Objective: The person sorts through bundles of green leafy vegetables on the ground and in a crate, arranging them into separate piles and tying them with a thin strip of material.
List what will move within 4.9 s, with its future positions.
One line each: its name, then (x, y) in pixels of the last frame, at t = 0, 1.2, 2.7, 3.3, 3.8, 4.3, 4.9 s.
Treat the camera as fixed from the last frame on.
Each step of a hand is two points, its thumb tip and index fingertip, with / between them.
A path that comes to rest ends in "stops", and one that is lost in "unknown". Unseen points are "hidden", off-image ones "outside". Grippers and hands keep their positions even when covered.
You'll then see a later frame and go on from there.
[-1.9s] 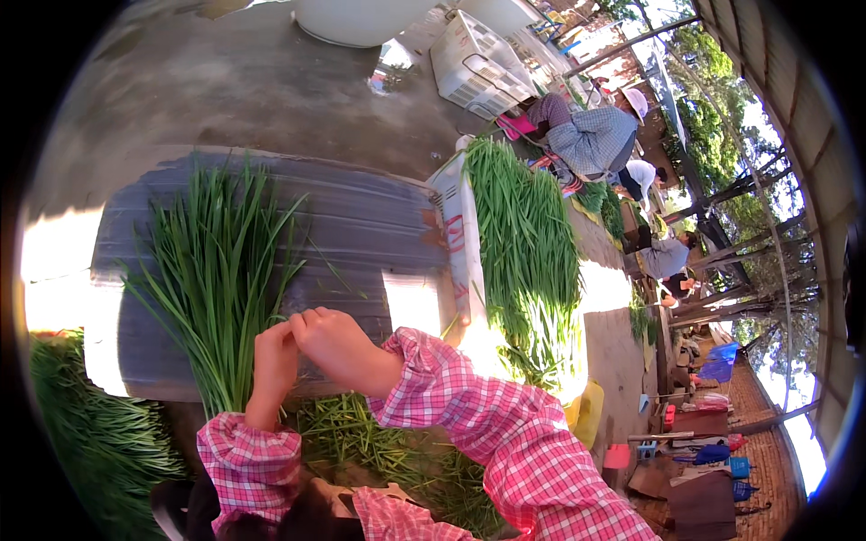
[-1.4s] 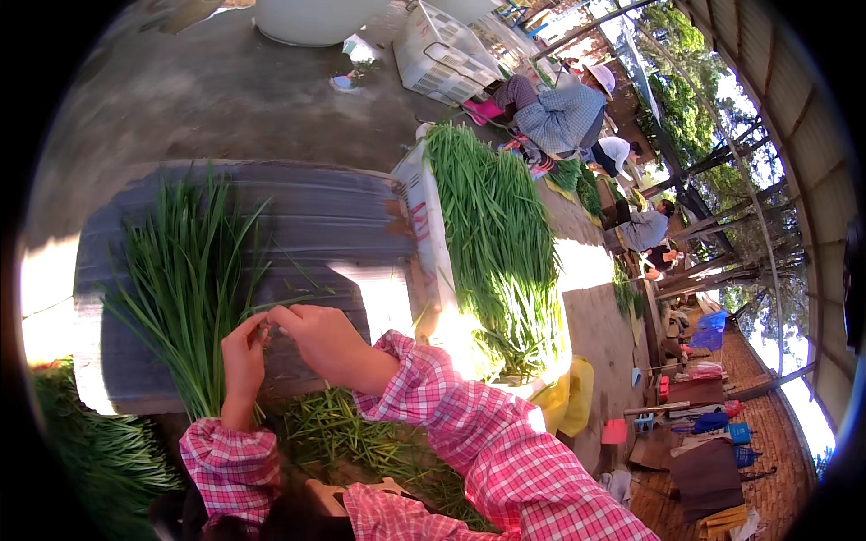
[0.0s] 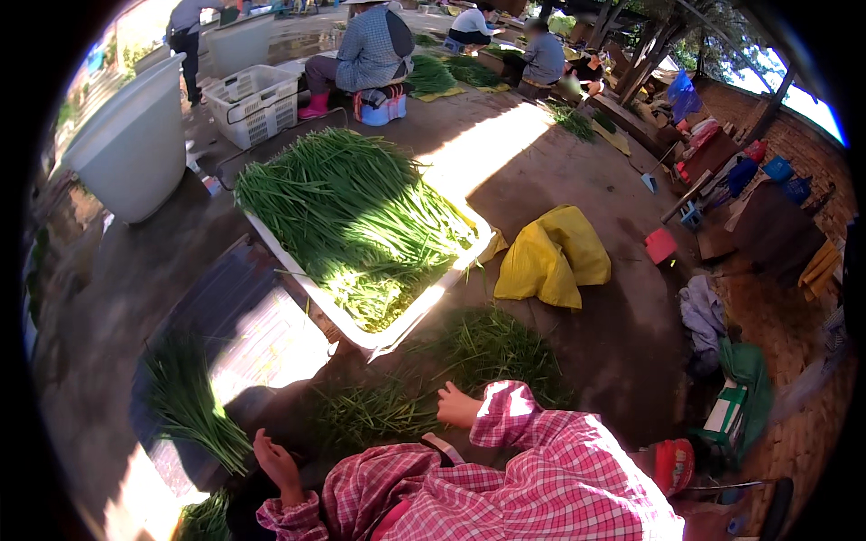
left hand: (272, 447)/(263, 430) (271, 459)/(261, 442) (278, 462)/(274, 452) (277, 461)/(272, 450) stops
right hand: (437, 431)/(429, 418) (428, 268)/(452, 234) (432, 273)/(448, 232) (431, 270)/(446, 233) (439, 267)/(448, 231) stops

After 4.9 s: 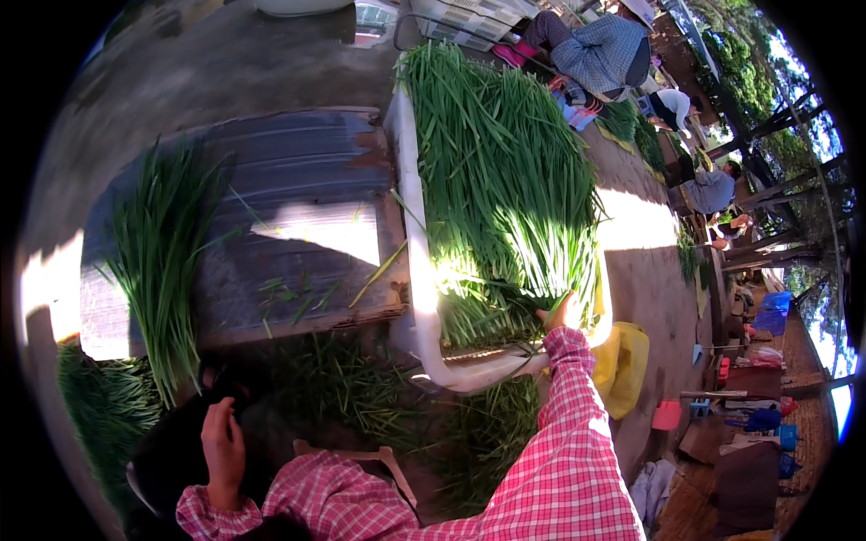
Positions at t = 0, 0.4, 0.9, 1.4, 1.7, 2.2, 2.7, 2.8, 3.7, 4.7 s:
large bundle of green chives: (544, 252) (549, 243) (552, 235) (549, 231) (527, 240) (491, 252) (501, 283) (501, 283) (495, 263) (502, 263)
left hand: (230, 419)/(231, 402) (230, 421)/(231, 404) (226, 416)/(224, 396) (231, 413)/(228, 393) (240, 411)/(236, 390) (417, 371)/(417, 341) (434, 357)/(424, 333) (453, 346)/(438, 323) (506, 343)/(468, 305) (503, 299)/(458, 287)
right hand: (536, 313)/(574, 291) (542, 308)/(579, 289) (559, 303)/(592, 276) (569, 300)/(592, 295) (553, 301)/(559, 310) (458, 316)/(489, 324) (580, 307)/(580, 320) (564, 315)/(561, 326) (530, 320)/(510, 327) (546, 305)/(516, 303)

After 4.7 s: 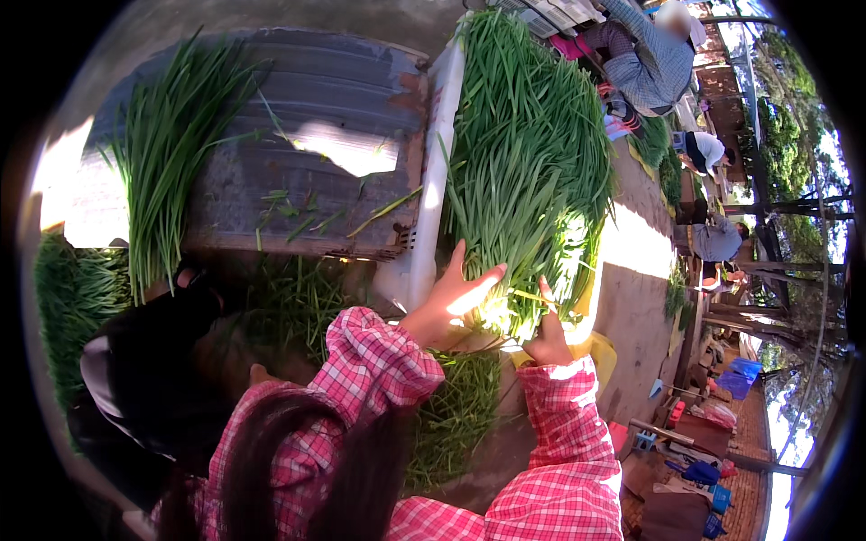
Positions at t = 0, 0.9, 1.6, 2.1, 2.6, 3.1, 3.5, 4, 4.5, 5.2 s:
large bundle of green chives: (511, 233) (503, 253) (494, 282) (499, 283) (498, 311) (489, 145) (342, 92) (316, 123) stops
left hand: (503, 268)/(458, 245) (479, 330)/(422, 289) (462, 377)/(419, 340) (464, 374)/(420, 340) (458, 423)/(417, 379) (435, 371)/(402, 301) (311, 206)/(285, 179) (293, 208)/(241, 193) (260, 210)/(233, 189) (102, 310)/(101, 299)
right hand: (542, 287)/(512, 277) (505, 346)/(491, 331) (498, 403)/(503, 392) (480, 404)/(485, 395) (484, 434)/(495, 428) (452, 375)/(462, 352) (339, 202)/(350, 185) (335, 226)/(387, 208) (347, 349)/(355, 314) (345, 374)/(344, 365)

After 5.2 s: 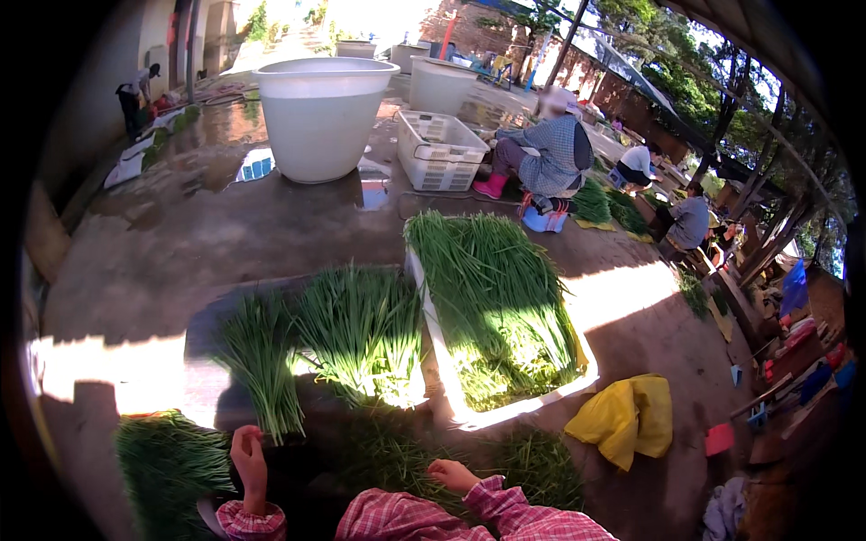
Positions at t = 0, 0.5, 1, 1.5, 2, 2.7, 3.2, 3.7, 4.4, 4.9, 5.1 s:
left hand: (254, 437)/(255, 429) (220, 521)/(215, 514) (226, 521)/(217, 514) (234, 512)/(222, 505) (255, 502)/(245, 495) (274, 494)/(268, 485) (285, 498)/(279, 489) (270, 502)/(263, 493) (264, 505)/(255, 498) unknown
right hand: (433, 474)/(430, 470) (451, 493)/(447, 488) (460, 483)/(457, 474) (429, 363)/(429, 348) (353, 391)/(385, 370) (362, 382)/(374, 374) (358, 374)/(374, 375) (370, 366)/(376, 372) (386, 343)/(391, 350) (395, 345)/(398, 352) (394, 337)/(398, 347)

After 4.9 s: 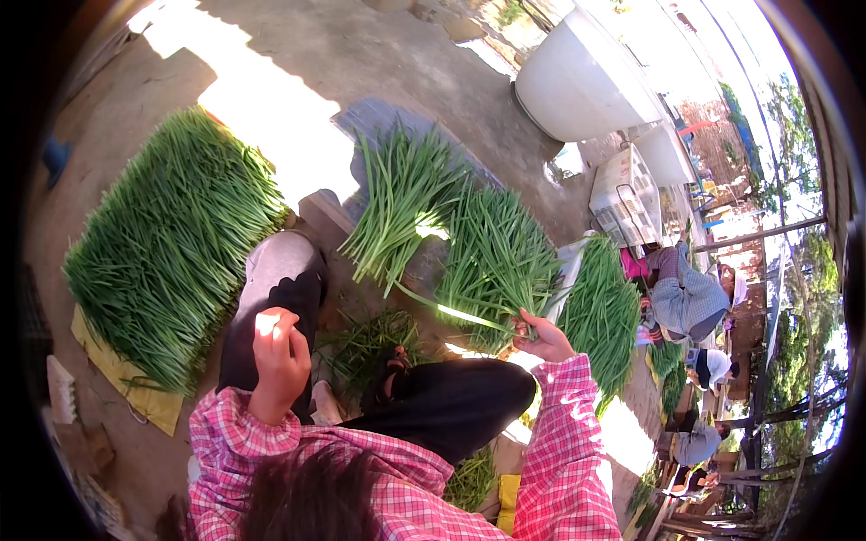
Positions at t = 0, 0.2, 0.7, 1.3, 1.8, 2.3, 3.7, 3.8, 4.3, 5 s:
small handful of green chives: (511, 270) (516, 271) (512, 270) (514, 275) (557, 269) (603, 248) (284, 171) (284, 173) (262, 160) (279, 198)
right hand: (524, 310)/(518, 316) (538, 306)/(532, 315) (529, 309)/(523, 313) (531, 311)/(531, 319) (594, 303)/(586, 309) (573, 334)/(563, 328) (367, 298)/(373, 265) (365, 298)/(372, 265) (359, 302)/(366, 271) (360, 298)/(360, 275)

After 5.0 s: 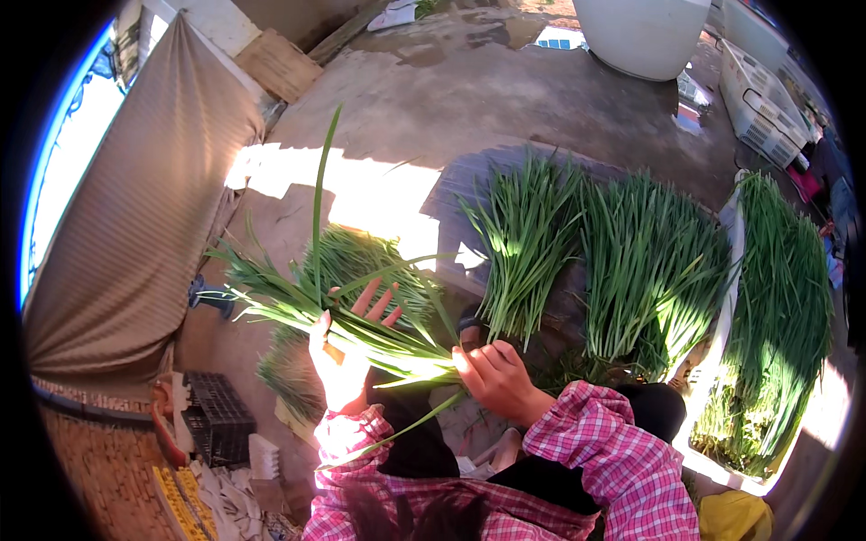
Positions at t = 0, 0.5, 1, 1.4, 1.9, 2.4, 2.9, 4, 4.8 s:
small handful of green chives: (345, 322) (347, 309) (327, 228) (362, 229) (362, 224) (386, 204) (357, 304) (323, 379) (349, 387)
left hand: (326, 313)/(340, 281) (343, 303)/(361, 266) (393, 226)/(386, 217) (407, 228)/(400, 219) (400, 218)/(398, 212) (428, 210)/(420, 210) (376, 281)/(373, 260) (269, 374)/(269, 355) (302, 377)/(301, 360)
right hand: (468, 370)/(458, 351) (469, 360)/(460, 337) (499, 332)/(495, 296) (500, 334)/(495, 313) (506, 327)/(501, 312) (510, 327)/(504, 316) (477, 334)/(480, 299) (483, 347)/(479, 349) (480, 343)/(475, 358)

